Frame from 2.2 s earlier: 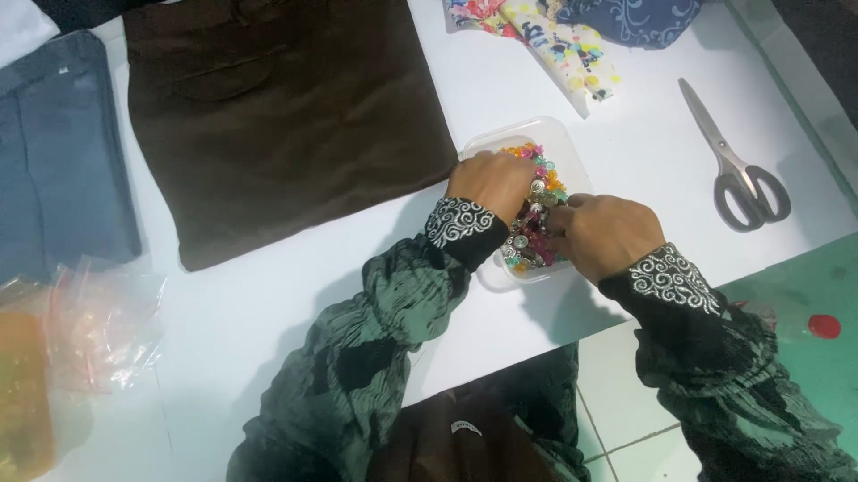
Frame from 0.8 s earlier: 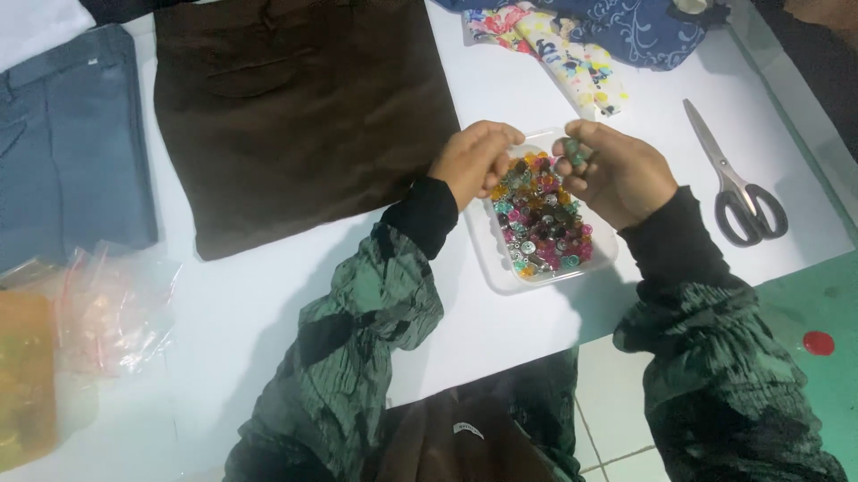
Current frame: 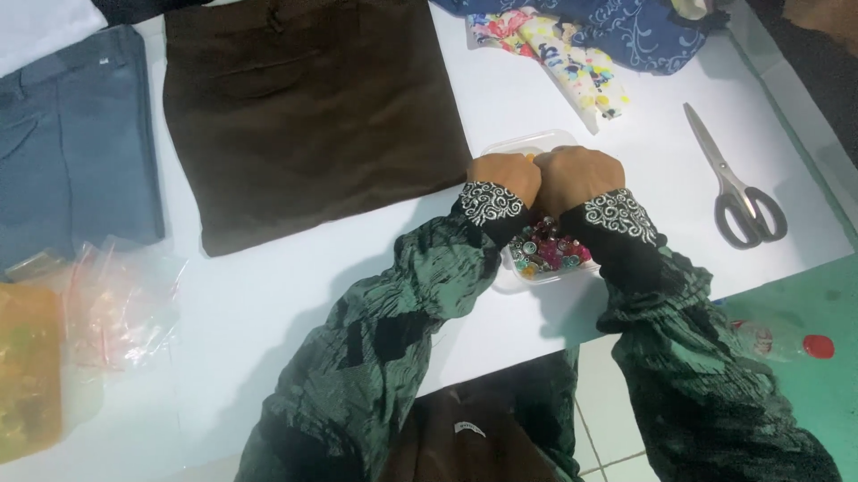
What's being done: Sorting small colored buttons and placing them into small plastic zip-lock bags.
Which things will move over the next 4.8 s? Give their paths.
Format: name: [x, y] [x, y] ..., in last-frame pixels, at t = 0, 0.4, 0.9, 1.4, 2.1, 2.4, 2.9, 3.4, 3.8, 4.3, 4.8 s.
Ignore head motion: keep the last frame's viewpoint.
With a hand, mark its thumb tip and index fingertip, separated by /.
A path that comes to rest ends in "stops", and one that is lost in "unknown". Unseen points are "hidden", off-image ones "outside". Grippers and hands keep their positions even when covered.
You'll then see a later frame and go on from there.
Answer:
bunch of teal buttons: [475, 210] [412, 239] [336, 275] [321, 271] [332, 266] stops
left hand: [526, 178]/[514, 190] [519, 193]/[516, 182] [326, 270]/[326, 264] [324, 279]/[329, 255] [523, 207]/[532, 203] [534, 190]/[528, 195] [520, 157]/[543, 141] [527, 195]/[523, 193] [537, 202]/[529, 199] [549, 200]/[545, 202] [527, 231]/[522, 224]
right hand: [540, 180]/[541, 178] [552, 173]/[544, 172] [355, 277]/[351, 267] [336, 277]/[335, 270] [568, 217]/[561, 211] [567, 219]/[561, 222] [588, 195]/[575, 177] [585, 230]/[587, 230] [580, 214]/[580, 207] [571, 199]/[573, 202] [561, 199]/[560, 193]

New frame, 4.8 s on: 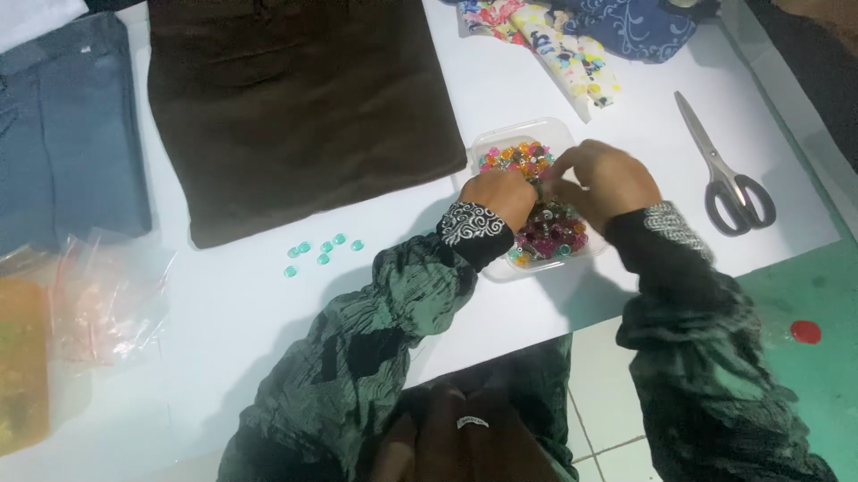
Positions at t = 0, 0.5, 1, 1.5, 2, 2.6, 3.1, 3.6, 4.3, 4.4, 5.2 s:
pink button: hidden hidden hidden hidden [613, 200] hidden hidden [358, 223] hidden hidden hidden
left hand: [518, 217]/[513, 210] [518, 209]/[513, 211] [523, 202]/[517, 207] [526, 217]/[525, 214] [534, 218]/[526, 218] [358, 219]/[359, 208] [336, 248]/[342, 238] [267, 227]/[287, 210] [289, 228]/[305, 222] [290, 231]/[303, 224] [252, 223]/[271, 216]
right hand: [551, 184]/[550, 178] [573, 195]/[571, 191] [578, 209]/[580, 213] [574, 191]/[570, 185] [616, 170]/[601, 175] [434, 247]/[418, 242] [372, 241]/[357, 237] [406, 212]/[385, 196] [355, 235]/[350, 237] [375, 219]/[369, 221] [364, 251]/[353, 240]

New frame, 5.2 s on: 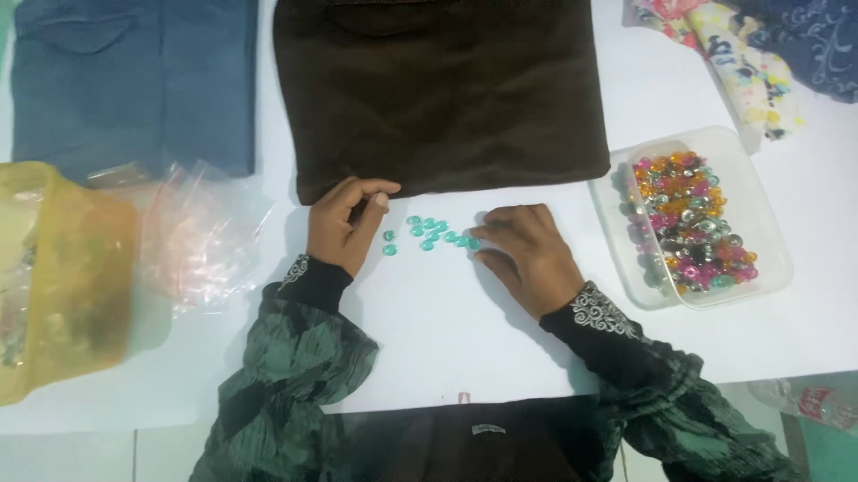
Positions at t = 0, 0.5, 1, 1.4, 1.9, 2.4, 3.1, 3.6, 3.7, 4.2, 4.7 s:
bunch of teal buttons: [437, 234] [438, 234] [439, 233] [433, 233] [425, 233] [431, 239] [452, 233] [467, 228] [457, 232] [443, 250] [451, 236]
left hand: [378, 192]/[396, 188] [375, 190]/[394, 183] [372, 177]/[389, 173] [374, 173]/[389, 168] [395, 197]/[403, 192] [389, 207]/[409, 198] [408, 271]/[408, 200] [404, 247]/[408, 234] [405, 244]/[407, 234] [426, 241]/[425, 231] [546, 243]/[545, 233]
right hand: [483, 246]/[475, 231] [475, 238]/[471, 232] [470, 225]/[466, 219] [451, 238]/[449, 232] [425, 228]/[416, 221] [430, 248]/[423, 223] [419, 242]/[399, 229] [459, 253]/[454, 196] [450, 265]/[441, 205] [447, 267]/[439, 229] [629, 284]/[605, 273]

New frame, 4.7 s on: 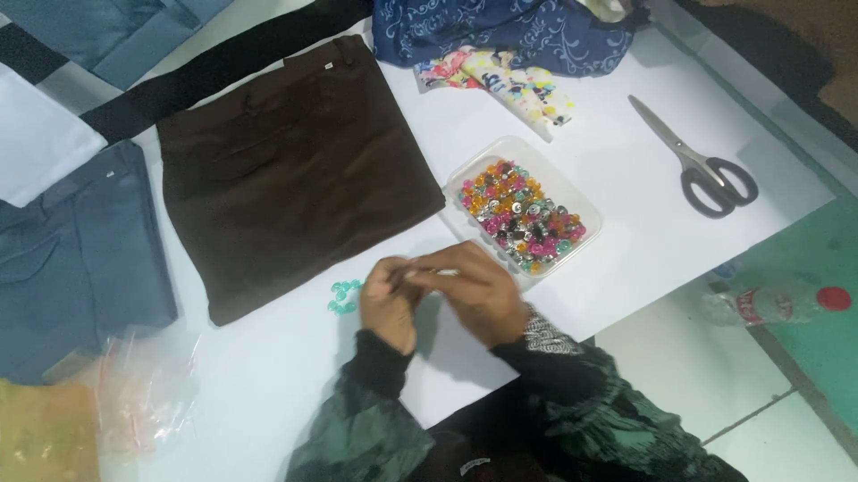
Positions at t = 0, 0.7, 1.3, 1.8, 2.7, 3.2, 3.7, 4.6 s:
small clear zip-lock bag: hidden hidden hidden hidden [94, 385] [232, 305] [263, 279] [273, 296]
left hand: [420, 272]/[412, 265] [518, 268]/[511, 267] [479, 305]/[475, 278] [127, 421]/[96, 407] [116, 427]/[66, 432] [193, 314]/[220, 304] [256, 281]/[259, 277] [309, 291]/[265, 278]
right hand: [423, 283]/[408, 282] [535, 219]/[527, 212] [519, 230]/[514, 221] [291, 358]/[262, 353] [121, 373]/[128, 369] [278, 317]/[281, 316] [296, 282]/[292, 259] [277, 305]/[281, 304]

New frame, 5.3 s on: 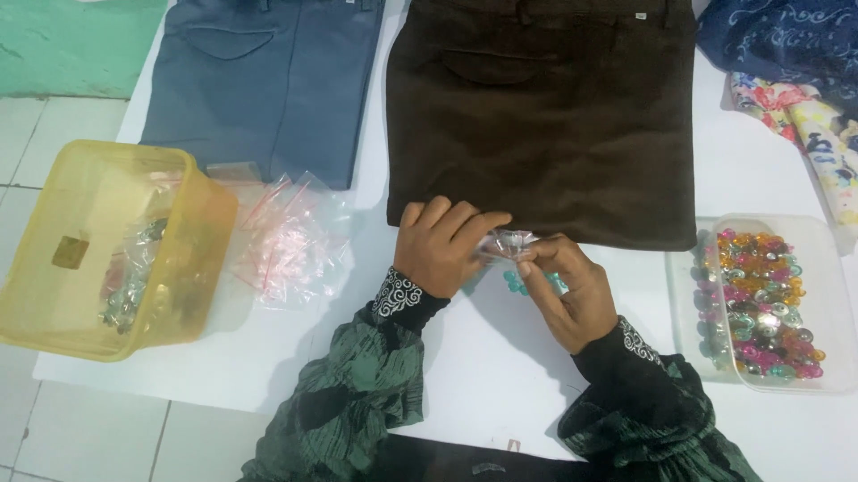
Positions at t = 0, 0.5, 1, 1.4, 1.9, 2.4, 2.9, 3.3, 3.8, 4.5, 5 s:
small clear zip-lock bag: [501, 246] [495, 270] [487, 253] [483, 246] [489, 252] [503, 260] [488, 250] [492, 253] stops
left hand: [499, 237]/[509, 217] [517, 250]/[519, 234] [502, 264]/[509, 230] [507, 248]/[507, 230] [514, 257]/[511, 238] [525, 270]/[511, 252] [512, 255]/[509, 238] [514, 259]/[514, 243] [517, 265]/[508, 241] stops
right hand: [526, 265]/[517, 259] [493, 287]/[488, 256] [512, 280]/[500, 253] [538, 299]/[530, 260] [555, 276]/[551, 272] [516, 256]/[512, 249] [533, 280]/[514, 274] [547, 263]/[537, 264] [508, 252]/[496, 247] [540, 279]/[532, 274] [510, 250]/[516, 246]

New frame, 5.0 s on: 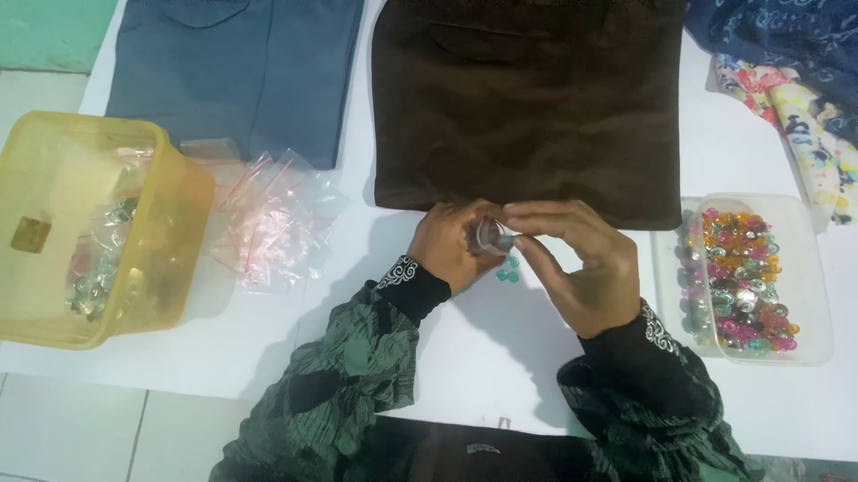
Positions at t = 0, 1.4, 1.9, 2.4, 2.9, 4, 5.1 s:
bunch of teal buttons: [508, 269] [492, 268] [485, 257] [477, 245] [503, 241] [470, 267] [509, 230]
small clear zip-lock bag: [488, 237] [474, 223] [479, 232] [483, 233] [516, 225] [487, 246] [525, 206]
left hand: [507, 246]/[503, 222] [497, 230]/[496, 208] [497, 236]/[499, 216] [516, 246]/[510, 205] [522, 262]/[520, 224] [480, 202]/[499, 211] [514, 236]/[512, 208]
right hand: [504, 229]/[511, 224] [504, 272]/[497, 263] [520, 256]/[516, 252] [493, 236]/[501, 232] [549, 197]/[561, 184] [527, 213]/[512, 204] [532, 208]/[533, 204]

